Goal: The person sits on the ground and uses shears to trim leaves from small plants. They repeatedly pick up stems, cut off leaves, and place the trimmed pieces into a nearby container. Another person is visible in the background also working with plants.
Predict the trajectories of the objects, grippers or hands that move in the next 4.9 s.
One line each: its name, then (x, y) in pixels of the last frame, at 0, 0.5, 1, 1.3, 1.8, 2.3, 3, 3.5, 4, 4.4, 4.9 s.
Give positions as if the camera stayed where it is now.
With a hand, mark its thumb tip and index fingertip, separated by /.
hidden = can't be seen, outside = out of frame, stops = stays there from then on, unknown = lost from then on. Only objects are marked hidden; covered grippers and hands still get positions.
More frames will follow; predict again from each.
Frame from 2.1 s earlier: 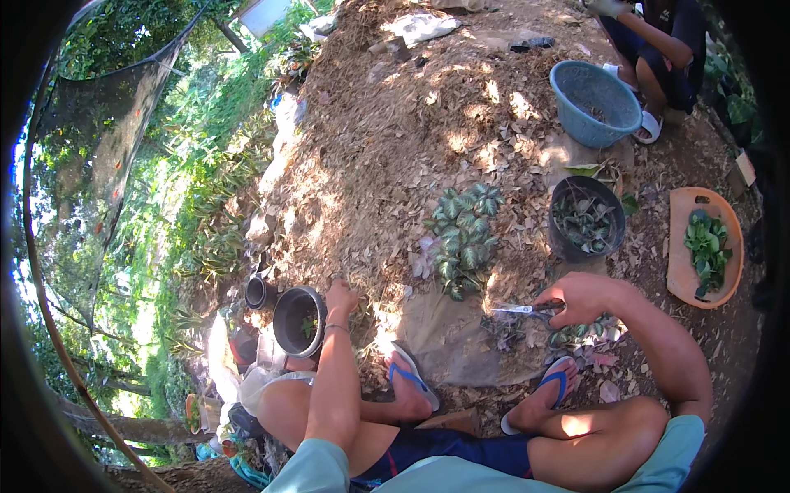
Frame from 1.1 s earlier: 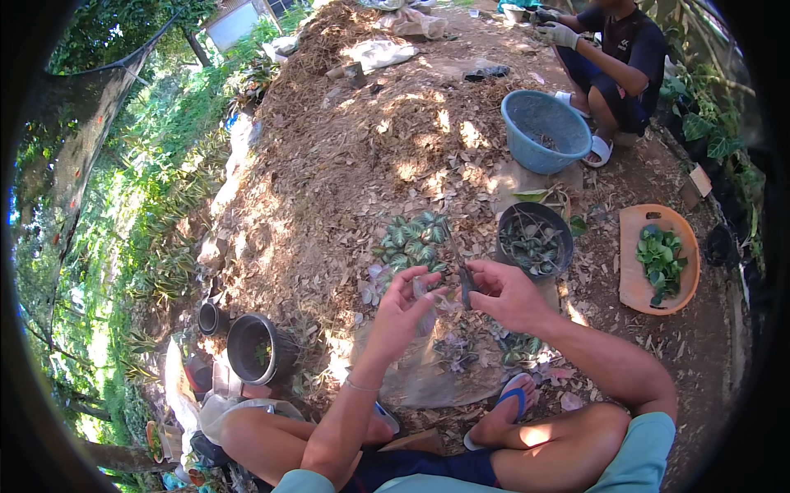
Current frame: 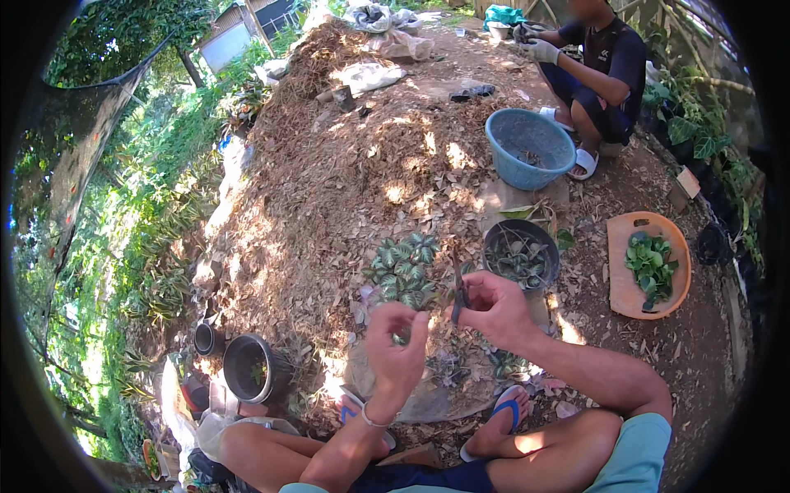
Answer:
metal shears with dark handles: (459, 293) (449, 307) (459, 349) (461, 341) (464, 334) (465, 333) (465, 338) (464, 340) (472, 337) (468, 323) (474, 288)
small variegated plant cutting: (402, 333) (419, 302) (402, 301) (416, 300) (427, 304) (432, 308) (431, 317) (429, 317) (317, 320) (374, 294) (442, 314)
left hand: (415, 312)/(396, 297) (426, 313)/(431, 306) (398, 303)/(396, 291) (404, 304)/(396, 292) (414, 308)/(401, 288) (419, 313)/(408, 287) (418, 324)/(423, 305) (419, 327)/(422, 301) (320, 327)/(314, 309) (350, 300)/(349, 289) (435, 319)/(425, 296)
right hand: (451, 315)/(452, 290) (449, 326)/(445, 299) (473, 364)/(455, 344) (473, 357)/(456, 344) (475, 350)/(457, 339) (476, 349)/(456, 335) (478, 352)/(459, 341) (481, 355)/(469, 348) (492, 354)/(479, 340) (473, 337)/(464, 323) (469, 302)/(463, 287)

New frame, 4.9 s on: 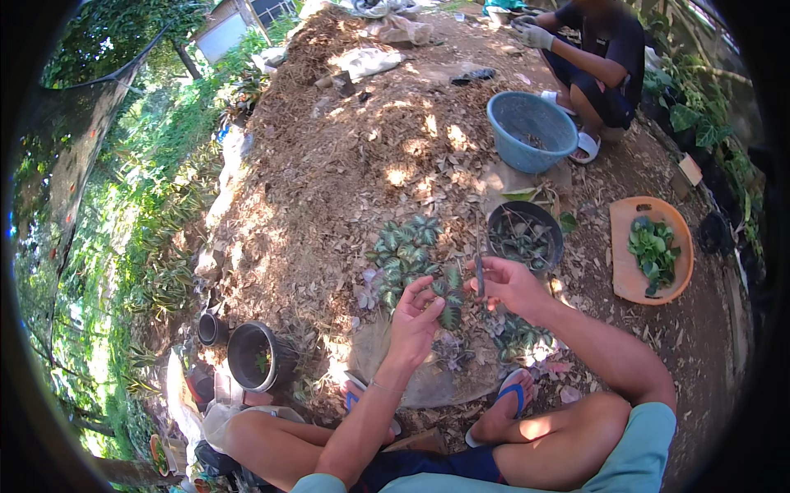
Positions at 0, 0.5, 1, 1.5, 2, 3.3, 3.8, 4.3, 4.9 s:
metal shears with dark handles: (479, 269) (488, 269) (511, 242) (517, 231) (492, 238) (538, 127) (578, 177) (540, 241) (540, 235)
small variegated plant cutting: (447, 296) (413, 275) (400, 268) hidden hidden hidden hidden hidden hidden
long stem with variegated leaves: hidden hidden hidden hidden hidden (507, 207) (520, 248) (471, 258) (461, 272)
left hand: (440, 301)/(430, 277) (406, 275)/(398, 259) (390, 281)/(380, 264) (462, 280)/(461, 263) (467, 296)/(468, 286) (478, 220)/(478, 192) (525, 269)/(515, 213) (476, 235)/(471, 217) (440, 249)/(444, 237)
right hand: (475, 283)/(467, 268) (485, 284)/(480, 275) (509, 259)/(508, 250) (523, 250)/(521, 234) (496, 251)/(494, 237) (528, 136)/(528, 134) (560, 183)/(562, 182) (528, 254)/(529, 250) (536, 267)/(533, 238)

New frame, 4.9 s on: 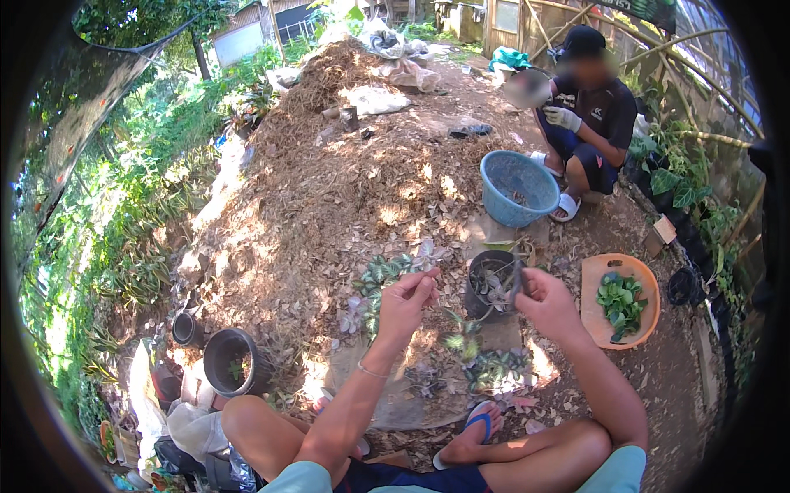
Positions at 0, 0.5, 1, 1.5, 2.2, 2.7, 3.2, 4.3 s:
metal shears with dark handles: (517, 276) (489, 313) (485, 318) (483, 322) (484, 325) (483, 329) (482, 330) (506, 318)
long stem with variegated leaves: (447, 302) (434, 292) (439, 301) (441, 312) (443, 312) (444, 306) (446, 307) (461, 341)
left hand: (431, 280)/(435, 271) (437, 290)/(434, 280) (442, 293)/(438, 284) (442, 298)/(443, 290) (445, 304)/(443, 291) (449, 304)/(441, 289) (446, 300)/(441, 294) (444, 319)/(441, 312)
right hand: (512, 301)/(511, 279) (513, 337)/(501, 305) (505, 344)/(490, 318) (495, 344)/(479, 323) (499, 347)/(480, 326) (498, 349)/(481, 335) (498, 349)/(483, 340) (503, 340)/(501, 328)

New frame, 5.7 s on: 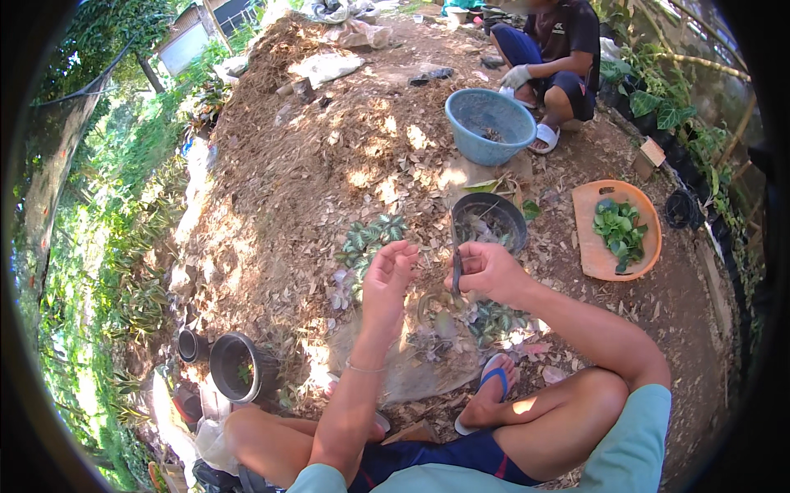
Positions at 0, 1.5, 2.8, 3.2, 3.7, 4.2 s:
metal shears with dark handles: (456, 261) (477, 252) (462, 291) (471, 271) (460, 289) (464, 291)
long stem with variegated leaves: (430, 296) (432, 265) (450, 305) (425, 286) (424, 299) (423, 305)
left hand: (407, 257)/(406, 245) (433, 284)/(433, 269) (452, 299)/(438, 290) (409, 275)/(400, 267) (416, 281)/(408, 263) (424, 288)/(411, 259)
right hand: (452, 284)/(447, 266) (470, 259)/(464, 264) (456, 315)/(454, 296) (487, 293)/(471, 265) (487, 308)/(464, 286) (490, 309)/(467, 290)

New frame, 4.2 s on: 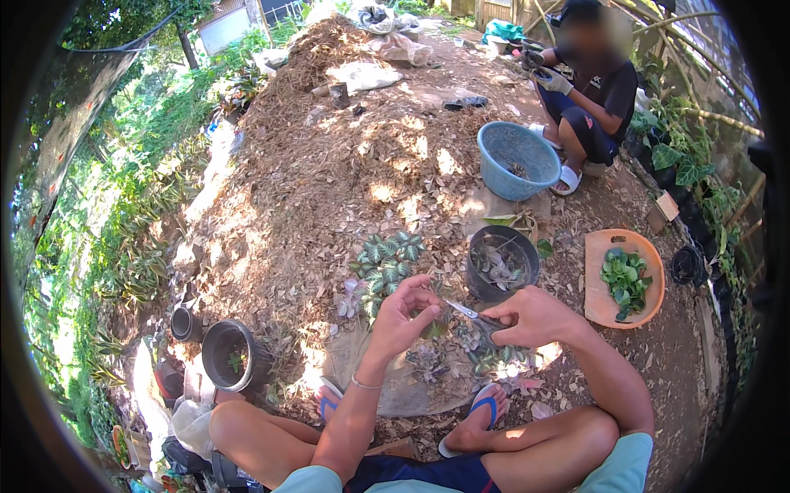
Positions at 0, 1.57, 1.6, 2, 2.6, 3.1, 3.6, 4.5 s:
metal shears with dark handles: (478, 318) (479, 326) (479, 326) (478, 329) (484, 333) (483, 318) (460, 332) (498, 271)
long stem with variegated leaves: (434, 325) (432, 335) (432, 335) (431, 338) (433, 349) (402, 362) (419, 351) (471, 303)
left hand: (438, 309)/(430, 280) (437, 316)/(440, 286) (437, 316)/(440, 286) (437, 307)/(435, 295) (429, 299)/(429, 295) (419, 349)/(418, 348) (426, 323)/(426, 320) (451, 329)/(448, 300)
right hand: (500, 338)/(480, 318) (500, 344)/(481, 331) (500, 344)/(482, 332) (501, 344)/(502, 339) (506, 342)/(497, 330) (495, 339)/(495, 329) (464, 345)/(460, 332) (487, 287)/(486, 272)

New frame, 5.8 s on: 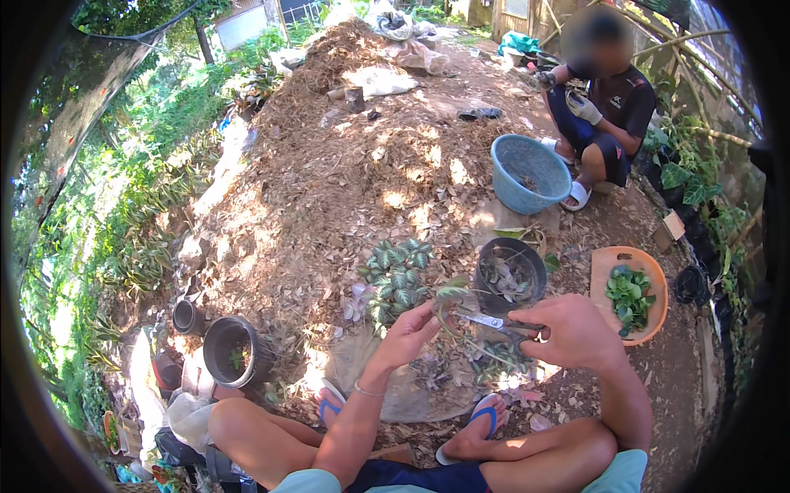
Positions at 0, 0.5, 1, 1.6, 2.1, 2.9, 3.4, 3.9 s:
metal shears with dark handles: (501, 324) (503, 327) (505, 330) (504, 330) (512, 295) (515, 261) (447, 246) (434, 244)
long stem with variegated leaves: (451, 308) (459, 313) (463, 316) (463, 319) (451, 298) (450, 314) (380, 297) (389, 297)
variegated leafy stem tip: hidden hidden hidden hidden hidden (478, 277) (424, 257) (410, 253)
left hand: (443, 321)/(452, 310) (450, 324)/(453, 316) (451, 329)/(446, 315) (444, 309)/(447, 308) (441, 307)/(437, 302) (441, 314)/(441, 307) (360, 294)/(360, 291) (364, 294)/(371, 290)
right hand: (529, 345)/(516, 316) (526, 347)/(515, 322) (523, 348)/(513, 325) (523, 348)/(512, 327) (506, 324)/(506, 299) (498, 268)/(508, 258) (438, 252)/(441, 242) (434, 262)/(434, 250)

